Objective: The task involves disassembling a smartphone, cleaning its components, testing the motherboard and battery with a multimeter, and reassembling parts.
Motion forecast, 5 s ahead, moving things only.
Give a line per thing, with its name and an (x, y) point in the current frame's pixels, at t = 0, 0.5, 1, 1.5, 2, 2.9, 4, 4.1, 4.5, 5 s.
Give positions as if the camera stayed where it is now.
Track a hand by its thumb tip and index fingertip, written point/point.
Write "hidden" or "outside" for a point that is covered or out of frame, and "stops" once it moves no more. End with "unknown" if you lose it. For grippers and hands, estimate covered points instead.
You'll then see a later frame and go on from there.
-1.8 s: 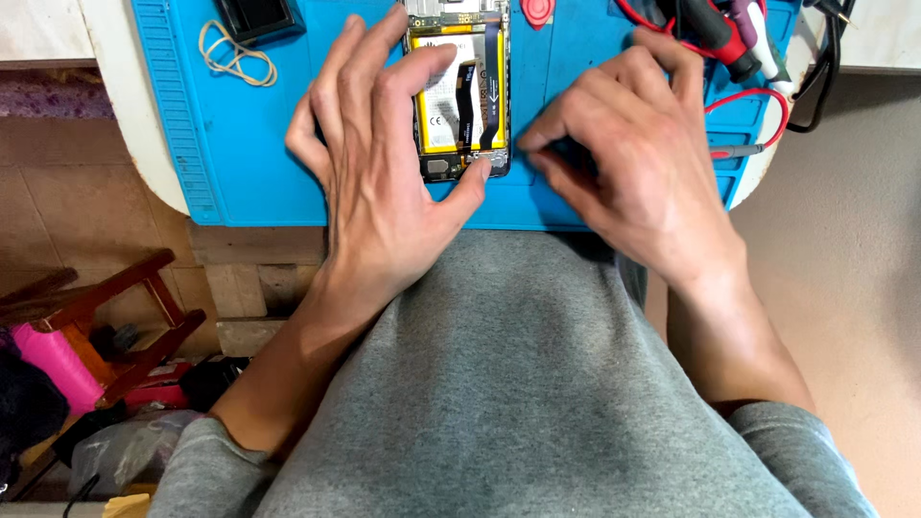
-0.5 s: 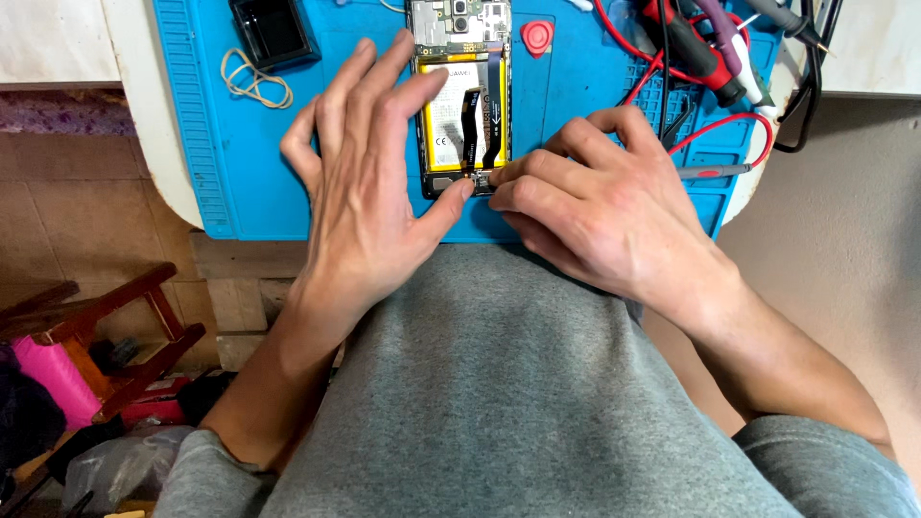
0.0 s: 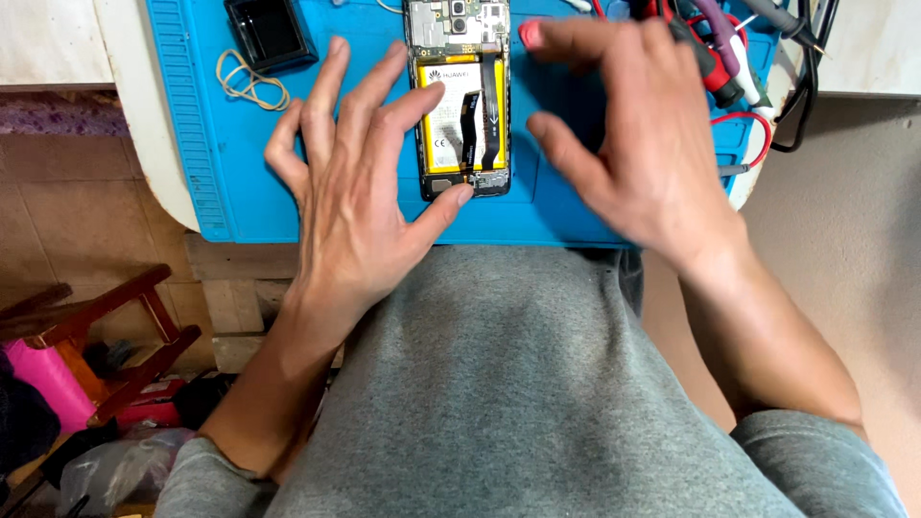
opened smartphone with yellow-edged battery: (462, 94) (461, 94) (470, 93) (480, 101) (490, 109) (489, 115) (495, 118) (495, 118) (500, 117) (503, 113)
green phone motherboard: (458, 23) (457, 25) (475, 30) (485, 32) (495, 33) (493, 38) (502, 43) (502, 43) (510, 40) (516, 36)
left hand: (472, 188)/(437, 93) (474, 186)/(436, 110) (478, 186)/(440, 121) (484, 198)/(451, 123) (488, 220)/(457, 136) (486, 219)/(456, 140) (485, 225)/(457, 149) (484, 225)/(459, 151) (483, 224)/(455, 148) (483, 230)/(451, 144)
right hand: (536, 123)/(544, 50) (547, 21)/(582, 15) (531, 74)/(532, 36) (547, 130)/(520, 9) (561, 127)/(537, 36) (528, 107)/(534, 47) (533, 98)/(539, 52) (535, 97)/(537, 58) (531, 95)/(592, 39) (580, 87)/(587, 74)

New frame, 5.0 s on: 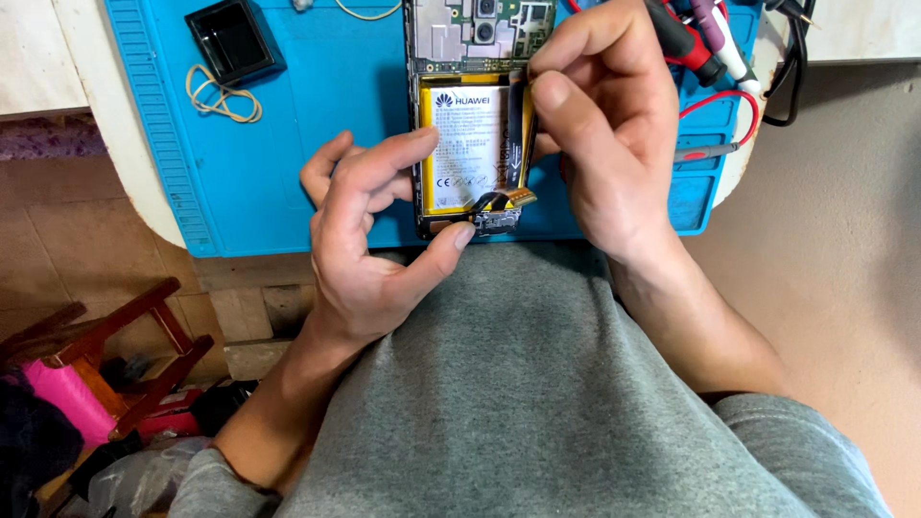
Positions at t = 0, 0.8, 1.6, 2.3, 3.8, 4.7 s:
opened smartphone with yellow-edged battery: (475, 112) (486, 111) (483, 107) (487, 105) (450, 76) (444, 76)
green phone motherboard: (481, 32) (498, 35) (495, 32) (501, 31) (449, 7) (438, 7)
left hand: (466, 231)/(426, 147) (470, 222)/(437, 153) (464, 221)/(425, 142) (468, 222)/(423, 141) (449, 186)/(358, 52) (460, 181)/(356, 37)
right hand: (548, 80)/(556, 66) (512, 93)/(592, 7) (523, 93)/outside (507, 110)/(548, 4) (479, 196)/(503, 21) (484, 185)/(506, 18)

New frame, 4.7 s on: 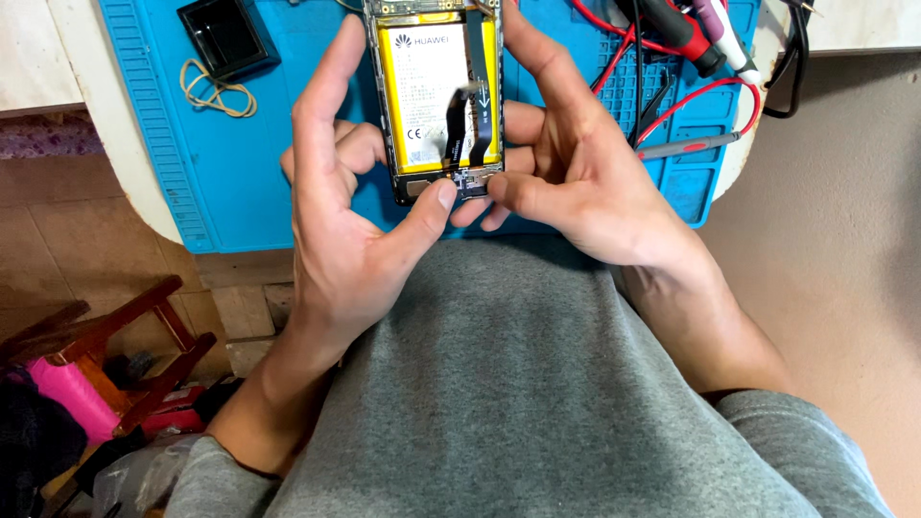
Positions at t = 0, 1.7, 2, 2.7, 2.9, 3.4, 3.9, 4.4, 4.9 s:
opened smartphone with yellow-edged battery: (439, 75) (431, 89) (440, 93) (470, 81) (470, 82) (467, 84) (468, 80) stops
green phone motherboard: (432, 6) (441, 15) (447, 19) (474, 8) (471, 10) (471, 10) (468, 12) (470, 4) (476, 3)
left hand: (456, 181)/(350, 36) (421, 187)/(384, 110) (433, 193)/(408, 118) (466, 177)/(449, 80) (465, 176)/(446, 80) (441, 199)/(451, 81) (442, 190)/(448, 87) (447, 187)/(452, 88) (453, 181)/(461, 159)

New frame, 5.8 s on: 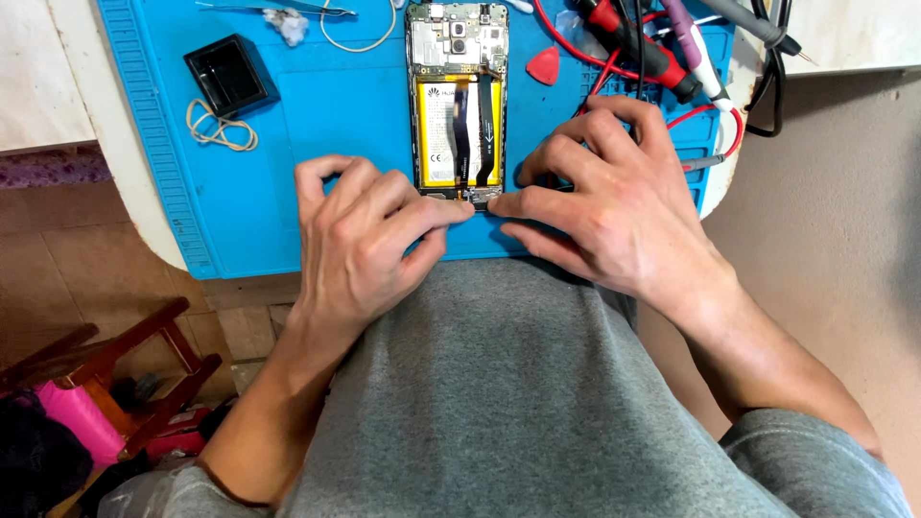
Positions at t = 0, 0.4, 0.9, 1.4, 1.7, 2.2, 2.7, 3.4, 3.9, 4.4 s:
small black phone component: hidden hidden hidden hidden hidden hidden hidden outside outside (544, 11)
left hand: (444, 197)/(464, 209) (446, 201)/(482, 202) (445, 203)/(491, 199) (448, 202)/(431, 190) (447, 195)/(429, 166) (451, 186)/(420, 137) (452, 184)/(421, 145) (455, 186)/(427, 132) (433, 128)/(434, 35) (475, 30)/outside
right hand: (492, 227)/(494, 202) (510, 232)/(500, 195) (580, 166)/(578, 138) (576, 179)/(637, 175) (553, 159)/(580, 148) (495, 66)/outside outside outside outside (535, 15)/(571, 8)

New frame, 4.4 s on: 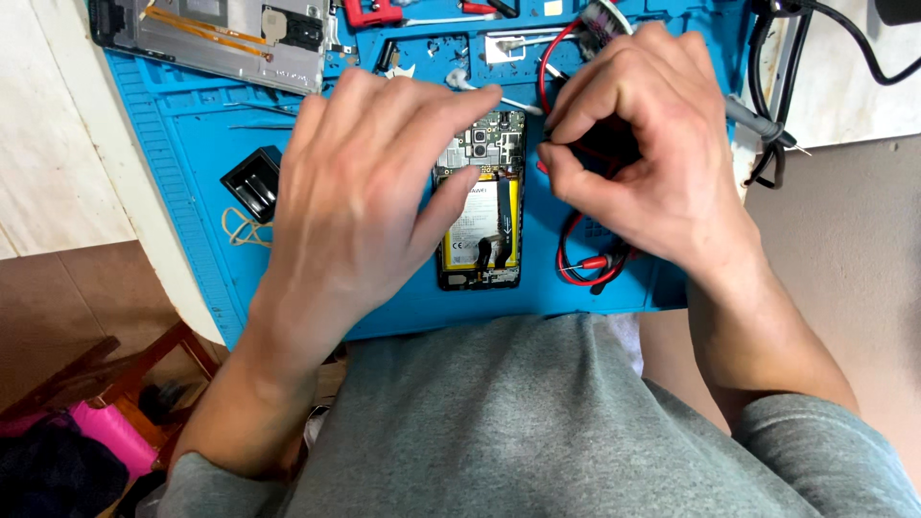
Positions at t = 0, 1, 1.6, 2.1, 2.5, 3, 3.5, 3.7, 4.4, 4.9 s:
small black phone component: (548, 138) (522, 153) (519, 155) (526, 152) (569, 89) (562, 95) (559, 99) (555, 102) (555, 102) (547, 116)
left hand: (486, 168)/(489, 96) (515, 132)/(500, 144) (476, 117)/(498, 144) (520, 141)/(494, 144) (472, 177)/(462, 104) (434, 162)/(466, 109) (421, 159)/(470, 97) (415, 164)/(465, 88) (423, 168)/(454, 73) (422, 154)/(450, 112)
right hand: (540, 136)/(574, 141) (525, 121)/(536, 139) (500, 151)/(523, 144) (516, 151)/(546, 146) (563, 89)/(592, 89) (565, 99)/(586, 94) (559, 100)/(587, 97) (554, 100)/(583, 98) (554, 105)/(577, 101) (542, 117)/(570, 112)

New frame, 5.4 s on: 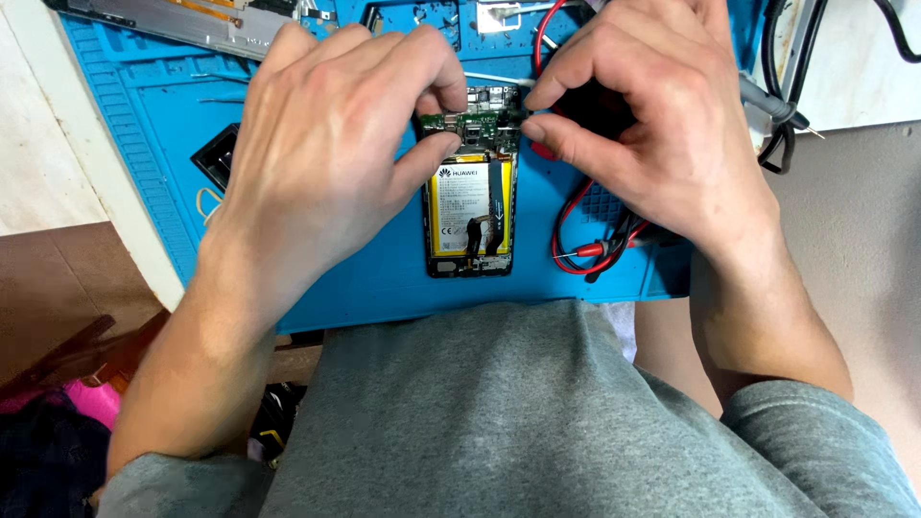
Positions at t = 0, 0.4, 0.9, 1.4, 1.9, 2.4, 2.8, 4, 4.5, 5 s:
green phone motherboard: (469, 129) (476, 135) (478, 144) (475, 147) (471, 151) (476, 154) (491, 150) stops
small black phone component: (524, 114) (536, 118) (542, 133) (539, 65) (556, 81) (575, 99) (588, 112) (571, 158) (569, 154) (563, 144)
left hand: (449, 139)/(438, 105) (451, 136)/(455, 121) (453, 139)/(456, 140) (450, 154)/(453, 143) (458, 146)/(451, 151) (468, 149)/(461, 154) (475, 145)/(469, 147) (475, 147)/(473, 145) (479, 149)/(472, 145) (482, 152)/(469, 146)
right hand: (521, 117)/(544, 104) (530, 119)/(562, 118) (530, 131)/(575, 134) (544, 57)/(553, 76) (497, 52)/(502, 28) (521, 61)/(530, 58) (574, 114)/(618, 111) (555, 175)/(606, 130) (557, 166)/(592, 150) (561, 146)/(584, 120)

